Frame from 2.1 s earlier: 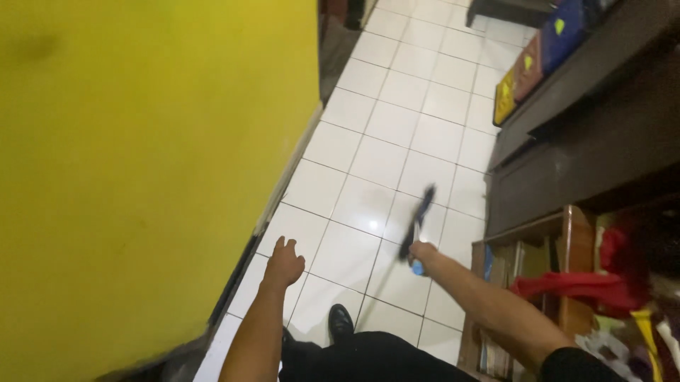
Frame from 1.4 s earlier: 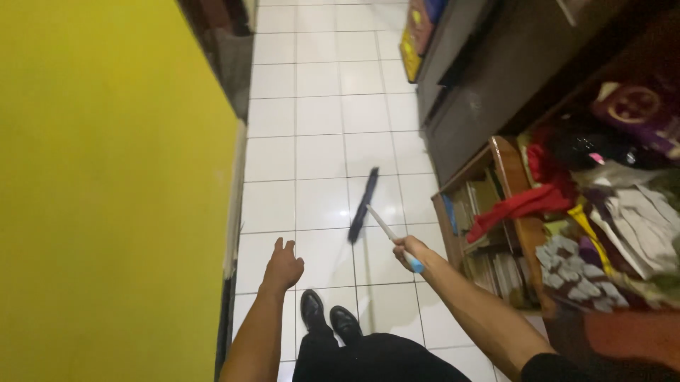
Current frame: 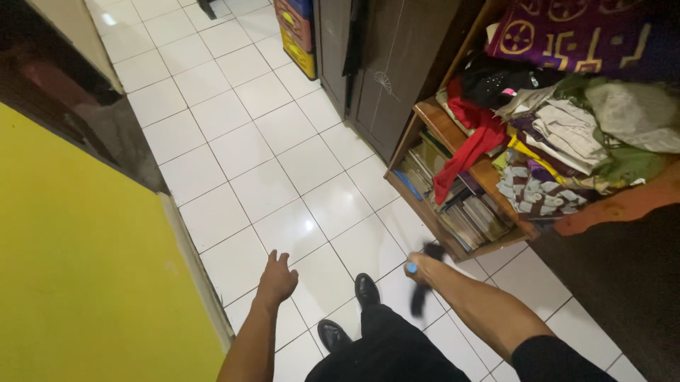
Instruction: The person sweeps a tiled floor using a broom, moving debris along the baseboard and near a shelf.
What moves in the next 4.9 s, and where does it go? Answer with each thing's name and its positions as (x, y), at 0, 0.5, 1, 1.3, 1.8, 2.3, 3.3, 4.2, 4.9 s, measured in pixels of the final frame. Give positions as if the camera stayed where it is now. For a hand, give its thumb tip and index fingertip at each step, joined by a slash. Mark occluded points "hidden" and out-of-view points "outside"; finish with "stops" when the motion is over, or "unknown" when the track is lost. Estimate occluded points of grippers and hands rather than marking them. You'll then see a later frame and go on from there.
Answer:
broom with black head and blue-tipped handle: (423, 281) (387, 208) (368, 201) (374, 179) (352, 165) (376, 187) (310, 202) (256, 274) (299, 361)
left hand: (293, 271)/(284, 254) (303, 253)/(293, 238) (305, 242)/(293, 229) (310, 233)/(299, 220) (311, 228)/(299, 216) (316, 226)/(304, 213) (270, 300)/(252, 293) outside (230, 362)/(210, 359)
right hand: (404, 260)/(408, 258) (392, 235)/(394, 237) (376, 213)/(381, 215) (376, 199)/(376, 199) (379, 183)/(382, 186) (370, 197)/(375, 196) (345, 217)/(350, 220) (295, 283)/(299, 282) (296, 324)/(301, 323)

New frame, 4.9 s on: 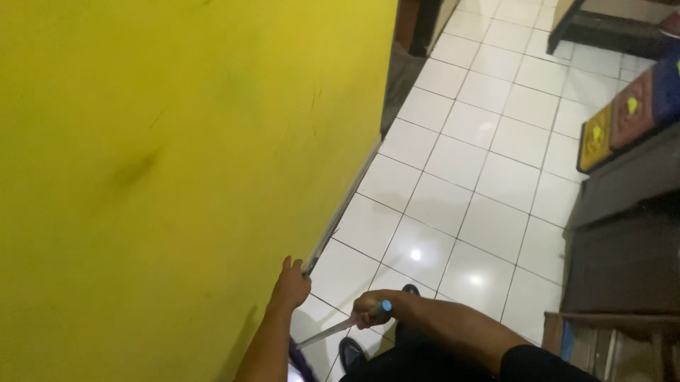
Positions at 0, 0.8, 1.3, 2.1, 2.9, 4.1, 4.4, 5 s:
broom with black head and blue-tipped handle: (327, 333) (377, 245) (459, 189) (390, 215) (331, 340) (396, 286) (452, 267) (493, 295)
left hand: (304, 277)/(297, 259) (340, 245)/(332, 231) (353, 233)/(344, 219) (338, 250)/(327, 236) (305, 286)/(297, 269) (330, 307)/(324, 285) (365, 305)/(361, 282) (408, 321)/(403, 295)
right hand: (353, 311)/(357, 316) (414, 248)/(413, 254) (466, 216)/(469, 224) (410, 232)/(414, 237) (356, 330)/(360, 337) (437, 313)/(434, 309) (474, 314)/(472, 314) (522, 342)/(524, 347)

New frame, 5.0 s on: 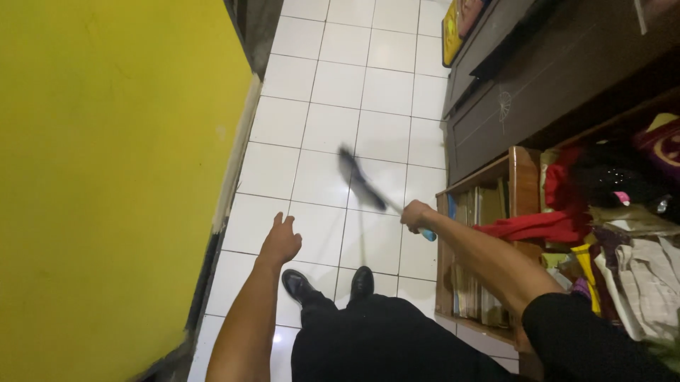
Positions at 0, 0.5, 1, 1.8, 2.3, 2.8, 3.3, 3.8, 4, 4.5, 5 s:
broom with black head and blue-tipped handle: (374, 192) (333, 259) (391, 178) (341, 231) (287, 285) (370, 216) (330, 262) (394, 196) (406, 210) (400, 255) (403, 245)
left hand: (298, 237)/(290, 217) (308, 237)/(301, 218) (286, 254)/(277, 235) (234, 300)/(224, 281) (240, 290)/(233, 268) (253, 283)/(247, 261) (295, 250)/(291, 230) (307, 235)/(304, 216) (320, 226)/(320, 207) (322, 203)/(329, 186) (323, 193)/(332, 179)
right hand: (403, 222)/(407, 225) (382, 260)/(381, 265) (396, 221)/(400, 224) (376, 261)/(376, 259) (335, 299)/(334, 298) (390, 254)/(395, 259) (384, 281)/(381, 276) (402, 249)/(403, 246) (406, 262)/(408, 261) (400, 266)/(398, 268) (397, 263)/(396, 265)

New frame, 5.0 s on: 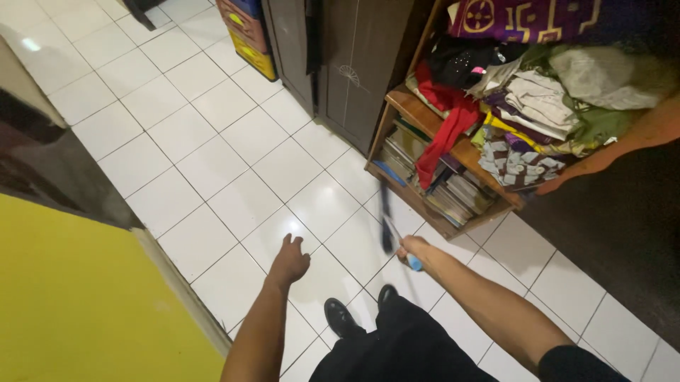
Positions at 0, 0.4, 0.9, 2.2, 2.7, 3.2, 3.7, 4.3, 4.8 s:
broom with black head and blue-tipped handle: (390, 226) (381, 278) (370, 218) (366, 212) (359, 169) (309, 157) (312, 174) (303, 270) (265, 212)
left hand: (306, 256)/(299, 239) (296, 257)/(289, 240) (296, 252)/(289, 235) (282, 241)/(272, 227) (282, 230)/(269, 220) (275, 225)/(260, 218) (275, 232)/(258, 228) (279, 292)/(260, 295) (306, 366)/(288, 375)
right hand: (400, 241)/(401, 243) (370, 255)/(374, 258) (384, 234)/(389, 237) (370, 212)/(373, 212) (357, 182)/(360, 182) (349, 163)/(355, 162) (332, 174)/(335, 175) (328, 225)/(332, 228) (305, 210)/(298, 214)

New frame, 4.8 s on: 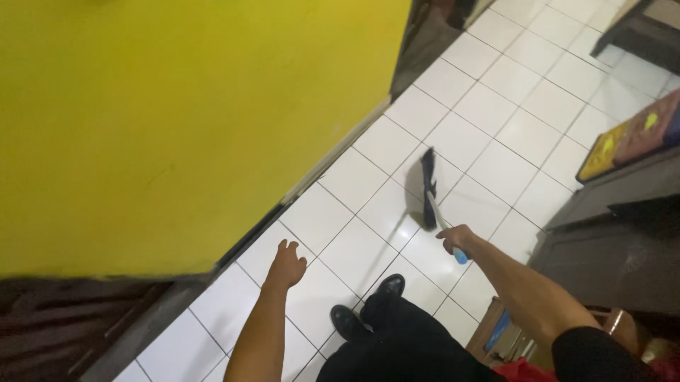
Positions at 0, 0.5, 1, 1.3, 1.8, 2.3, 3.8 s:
broom with black head and blue-tipped handle: (433, 205) (296, 282) (398, 170) (376, 171) (355, 165) (350, 178) (301, 224)
left hand: (302, 259)/(294, 243) (272, 279)/(261, 263) (274, 256)/(261, 243) (295, 230)/(281, 219) (299, 237)/(283, 228) (302, 238)/(287, 228) (257, 235)/(247, 223)
right hand: (443, 244)/(437, 238) (342, 280)/(343, 283) (409, 185)/(409, 190) (397, 177)/(399, 182) (387, 166)/(386, 167) (377, 189)/(374, 192) (329, 220)/(332, 224)

